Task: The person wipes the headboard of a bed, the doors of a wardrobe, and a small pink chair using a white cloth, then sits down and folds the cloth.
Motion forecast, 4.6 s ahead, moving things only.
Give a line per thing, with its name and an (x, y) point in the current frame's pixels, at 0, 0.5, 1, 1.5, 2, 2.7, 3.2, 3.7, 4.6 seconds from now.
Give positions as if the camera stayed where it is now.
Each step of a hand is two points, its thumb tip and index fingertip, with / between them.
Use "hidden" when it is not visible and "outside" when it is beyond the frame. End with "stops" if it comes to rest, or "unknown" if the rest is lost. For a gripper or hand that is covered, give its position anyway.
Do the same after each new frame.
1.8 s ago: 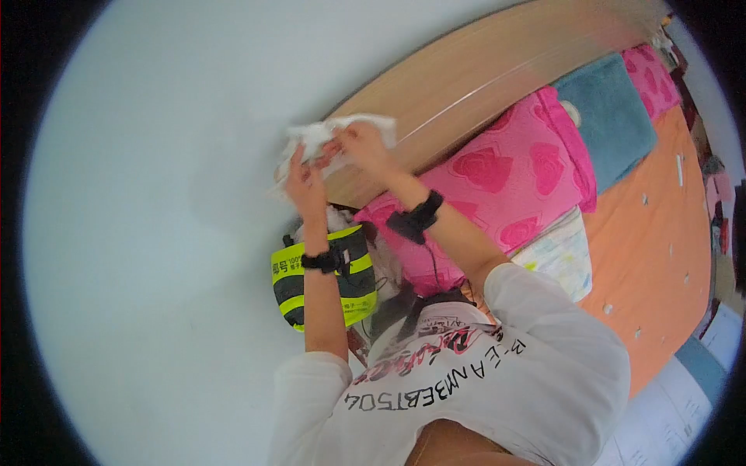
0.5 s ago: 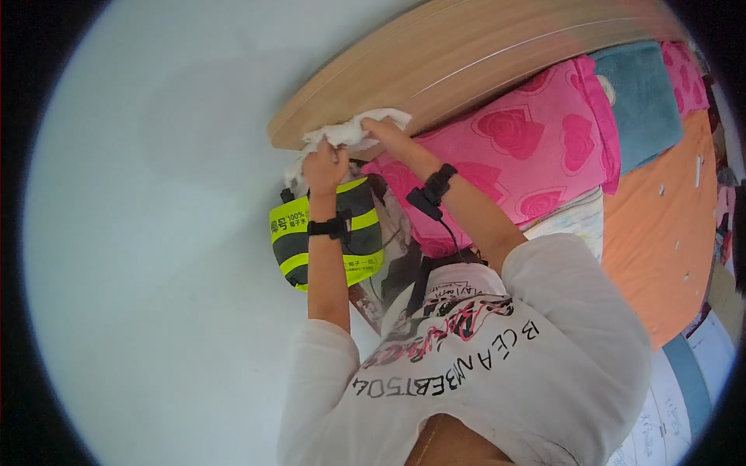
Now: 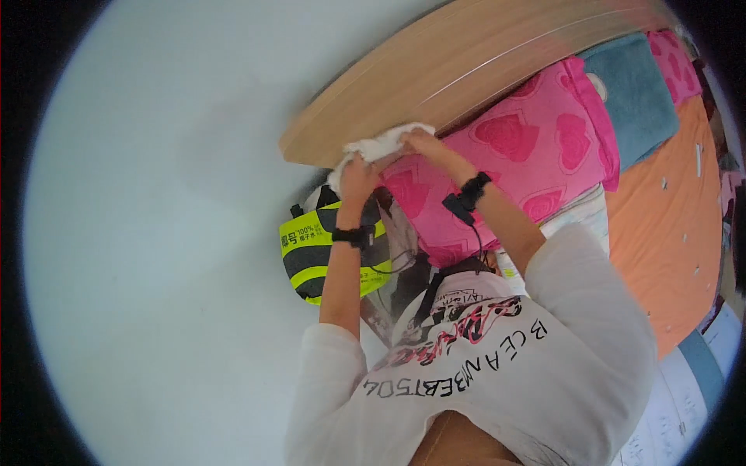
white cloth: (375, 147) (422, 109) (398, 104) (483, 87) (422, 119) (508, 86) (425, 133) (451, 172) (540, 394)
left hand: (376, 165)/(364, 154) (416, 130)/(411, 119) (391, 145)/(380, 131) (478, 114)/(473, 99) (394, 135)/(388, 125) (500, 108)/(498, 95) (401, 154)/(396, 153) (436, 206)/(441, 195) (534, 386)/(534, 389)
right hand: (396, 136)/(396, 146) (440, 104)/(432, 105) (410, 103)/(407, 97) (487, 78)/(484, 80) (418, 96)/(414, 97) (506, 83)/(505, 83) (405, 141)/(414, 134) (452, 194)/(458, 176) (534, 409)/(537, 409)

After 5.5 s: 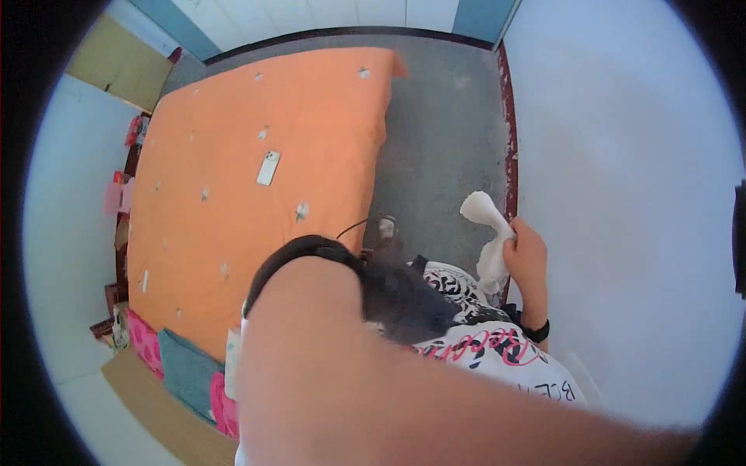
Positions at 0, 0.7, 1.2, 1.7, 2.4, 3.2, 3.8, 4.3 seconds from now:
white cloth: (493, 239) (518, 104) (535, 32) outside outside outside outside outside
right hand: (512, 238)/(512, 232) (536, 105)/(537, 101) (549, 33)/(547, 32) outside outside outside outside outside

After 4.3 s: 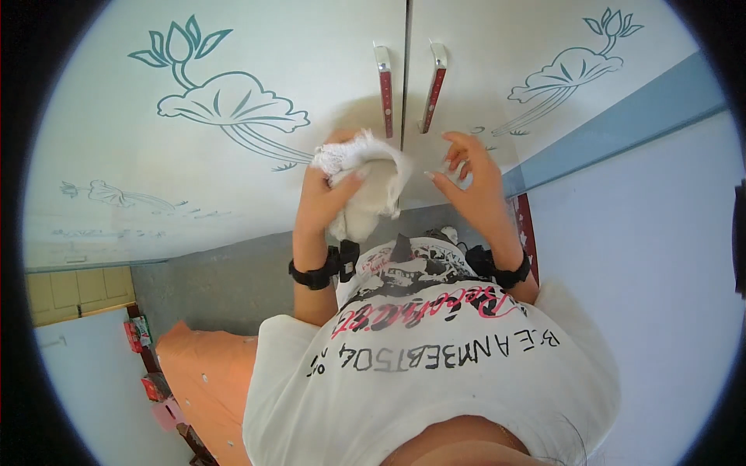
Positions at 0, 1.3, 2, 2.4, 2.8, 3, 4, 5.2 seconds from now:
white cloth: (371, 177) (379, 198) (438, 128) (430, 86) (424, 79) (406, 88) (409, 155) (300, 110)
left hand: (367, 170)/(363, 141) (368, 193)/(371, 161) (423, 224)/(429, 208) (388, 137)/(410, 110) (377, 116)/(399, 92) (390, 115)/(411, 99) (400, 169)/(407, 154) (296, 140)/(296, 122)
right hand: (435, 179)/(442, 141) (414, 245)/(400, 221) (457, 164)/(453, 134) (442, 142)/(434, 118) (431, 164)/(424, 132) (438, 116)/(431, 91) (426, 174)/(424, 152) (341, 127)/(301, 113)

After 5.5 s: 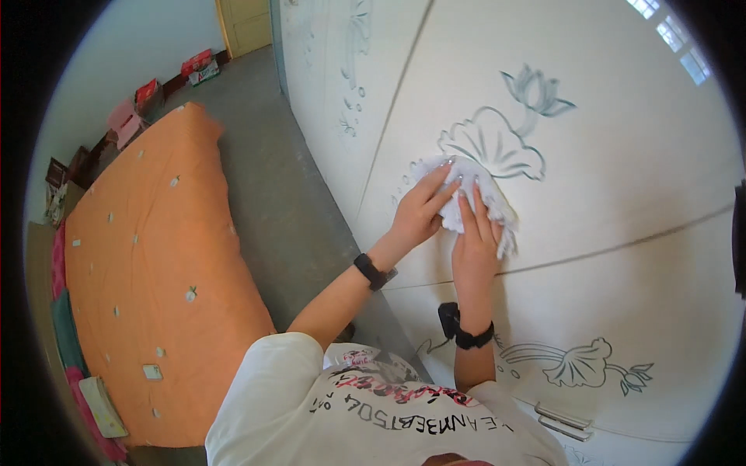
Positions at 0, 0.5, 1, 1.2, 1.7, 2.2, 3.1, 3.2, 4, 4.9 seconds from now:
white cloth: (466, 196) (466, 191) (377, 30) (334, 43) (332, 27) (306, 41) (238, 19) (235, 18) (222, 10) (183, 24)
left hand: (442, 211)/(461, 188) (451, 235)/(469, 192) (365, 53)/(374, 29) (331, 60)/(331, 41) (321, 52)/(326, 30) (301, 61)/(302, 50) (234, 25)/(234, 17) (230, 26)/(229, 17) (216, 13)/(217, 14) (182, 26)/(180, 26)
right hand: (472, 239)/(465, 201) (469, 236)/(476, 203) (376, 59)/(372, 34) (335, 63)/(328, 48) (324, 41)/(317, 29) (301, 44)/(298, 40) (244, 19)/(241, 20) (236, 20)/(233, 21) (223, 8)/(223, 9) (186, 20)/(182, 23)

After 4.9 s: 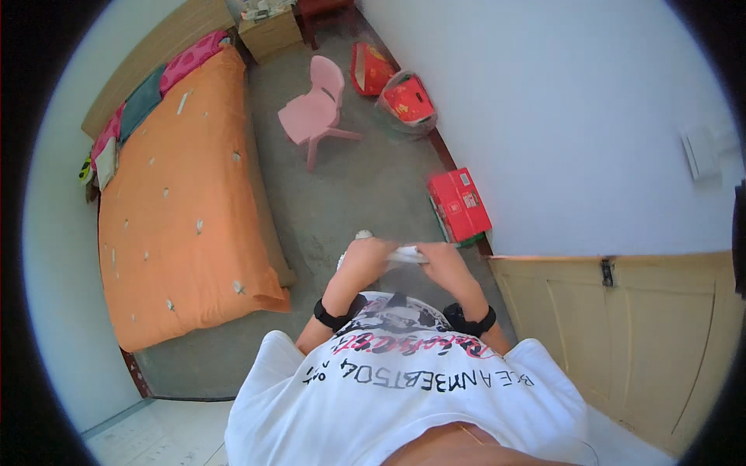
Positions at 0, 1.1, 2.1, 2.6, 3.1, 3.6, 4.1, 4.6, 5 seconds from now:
white cloth: (403, 255) (345, 76) (327, 57) (343, 79) (308, 44) (346, 76) (336, 59) (324, 53) (336, 72)
left hand: (389, 258)/(397, 247) (329, 80)/(336, 76) (327, 58)/(319, 51) (350, 77)/(346, 65) (310, 46)/(306, 39) (353, 79)/(347, 72) (342, 62)/(334, 62) (331, 60)/(321, 55) (340, 72)/(332, 75)
right hand: (423, 260)/(414, 249) (361, 73)/(351, 73) (333, 57)/(323, 56) (356, 70)/(349, 70) (318, 41)/(311, 39) (355, 71)/(347, 67) (338, 56)/(331, 53) (326, 49)/(321, 50) (337, 69)/(333, 70)

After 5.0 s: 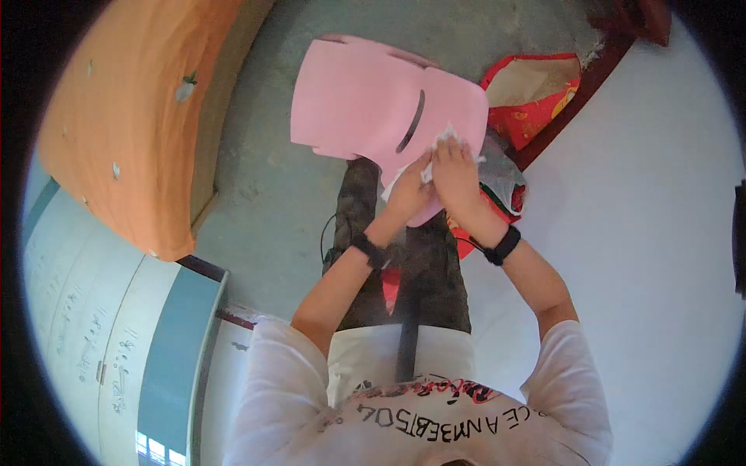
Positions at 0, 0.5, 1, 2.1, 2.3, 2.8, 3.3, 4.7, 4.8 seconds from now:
white cloth: (434, 165) (399, 166) (441, 75) (463, 89) (456, 83) (422, 80) (442, 99) (353, 202) (344, 186)
left hand: (433, 183)/(428, 152) (412, 177)/(411, 157) (436, 107)/(433, 95) (408, 89)/(413, 90) (464, 94)/(454, 70) (414, 70)/(412, 64) (481, 142)/(468, 130) (316, 169)/(321, 165) (311, 164)/(313, 153)
right hand: (441, 166)/(440, 148) (415, 168)/(415, 155) (437, 92)/(441, 89) (511, 140)/(508, 120) (492, 133)/(493, 100) (441, 75)/(443, 76) (468, 164)/(471, 165) (391, 202)/(387, 187) (375, 188)/(371, 178)

